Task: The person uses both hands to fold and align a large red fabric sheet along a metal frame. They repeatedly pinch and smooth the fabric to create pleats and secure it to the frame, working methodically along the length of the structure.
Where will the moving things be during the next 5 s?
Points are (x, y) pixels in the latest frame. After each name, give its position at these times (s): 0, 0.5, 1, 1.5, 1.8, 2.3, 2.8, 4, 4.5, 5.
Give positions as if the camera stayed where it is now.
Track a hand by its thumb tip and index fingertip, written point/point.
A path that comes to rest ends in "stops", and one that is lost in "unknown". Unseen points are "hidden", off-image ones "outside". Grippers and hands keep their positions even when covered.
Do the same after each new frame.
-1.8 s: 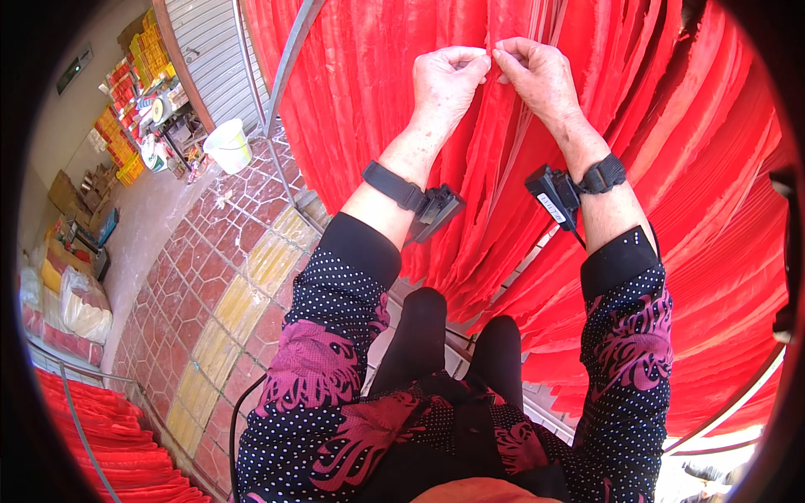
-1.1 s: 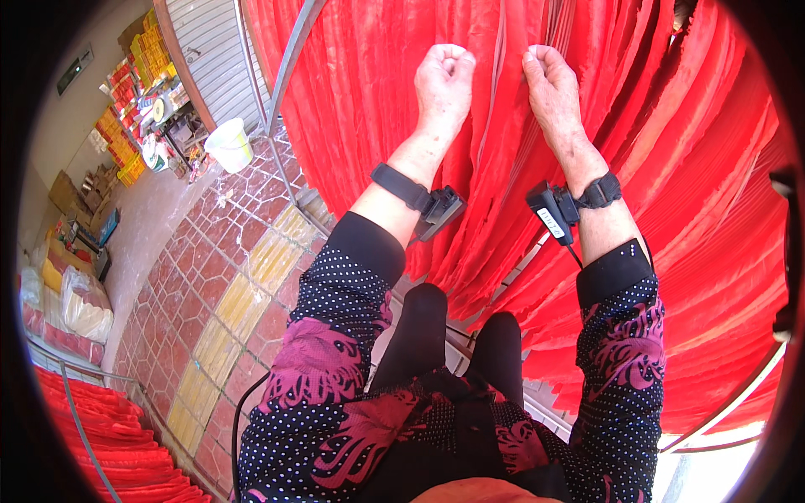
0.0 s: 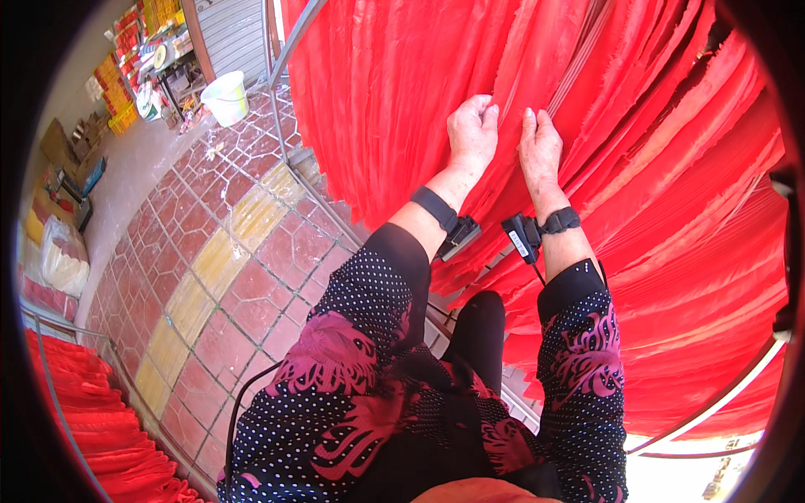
red pleated fabric sheet: (518, 94) (509, 114) (520, 139) (522, 134) (527, 135) (529, 141) (522, 156) (509, 173) (513, 171) (523, 163)
left hand: (494, 106)/(487, 98) (489, 141)/(481, 137) (493, 161)/(490, 156) (494, 153)/(489, 150) (503, 140)/(496, 141) (495, 139)/(489, 144) (484, 158)/(475, 160) (441, 178)/(438, 174) (451, 188)/(448, 184) (488, 213)/(489, 214)
right hand: (528, 109)/(528, 118) (517, 116)/(520, 124) (501, 146)/(520, 154) (519, 138)/(523, 145) (515, 139)/(520, 146) (524, 160)/(526, 159) (528, 163)/(530, 159) (528, 174)/(532, 165) (528, 177)/(532, 171) (515, 188)/(527, 176)

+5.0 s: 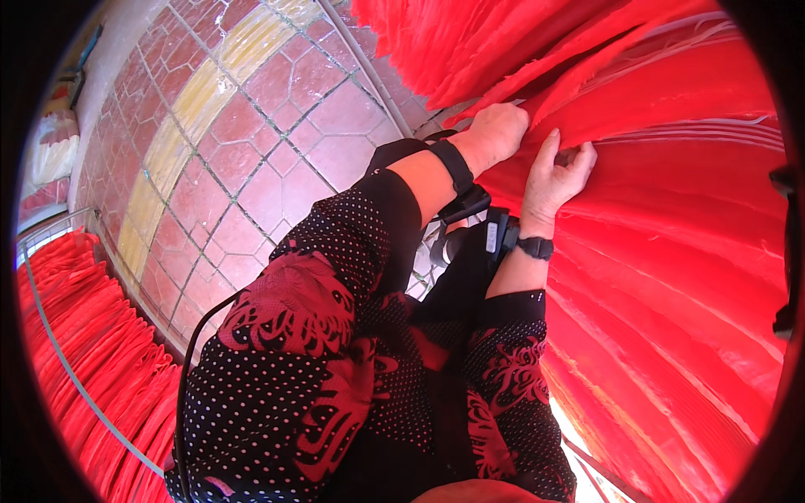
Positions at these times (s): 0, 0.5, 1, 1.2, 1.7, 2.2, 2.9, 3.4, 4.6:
red pleated fabric sheet: (579, 107) (586, 96) (588, 82) (581, 70) (582, 85) (574, 91) (567, 94) (561, 87) (562, 94)
left hand: (510, 132)/(511, 131) (539, 160)/(537, 155) (532, 85)/(520, 62) (536, 99)/(534, 95) (549, 115)/(537, 92) (521, 75)/(518, 71) (509, 79)/(503, 74) (488, 53)/(484, 53) (528, 107)/(522, 105)
right hand: (554, 133)/(575, 129) (519, 110)/(552, 91) (553, 98)/(591, 95) (554, 87)/(588, 78) (584, 104)/(576, 113) (595, 121)/(590, 124) (585, 126)/(586, 126) (594, 138)/(599, 136) (535, 109)/(551, 113)

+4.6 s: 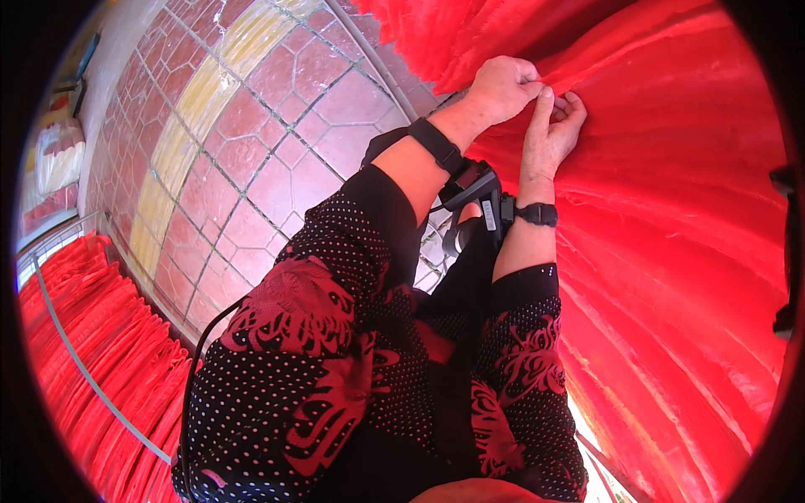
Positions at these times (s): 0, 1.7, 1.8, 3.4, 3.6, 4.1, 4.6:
red pleated fabric sheet: (572, 73) (659, 320) (659, 320) (656, 339) (658, 337) (646, 333) (641, 332)
left hand: (537, 87)/(531, 86) (535, 229)/(539, 224) (545, 239)/(550, 233) (610, 352)/(614, 333) (618, 339)/(614, 324) (616, 325)/(609, 311) (613, 311)/(599, 298)
right hand: (544, 89)/(562, 93) (598, 348)/(606, 372) (603, 353)/(611, 381) (589, 343)/(597, 342) (598, 355)/(606, 361) (612, 354)/(611, 348) (606, 361)/(606, 356)

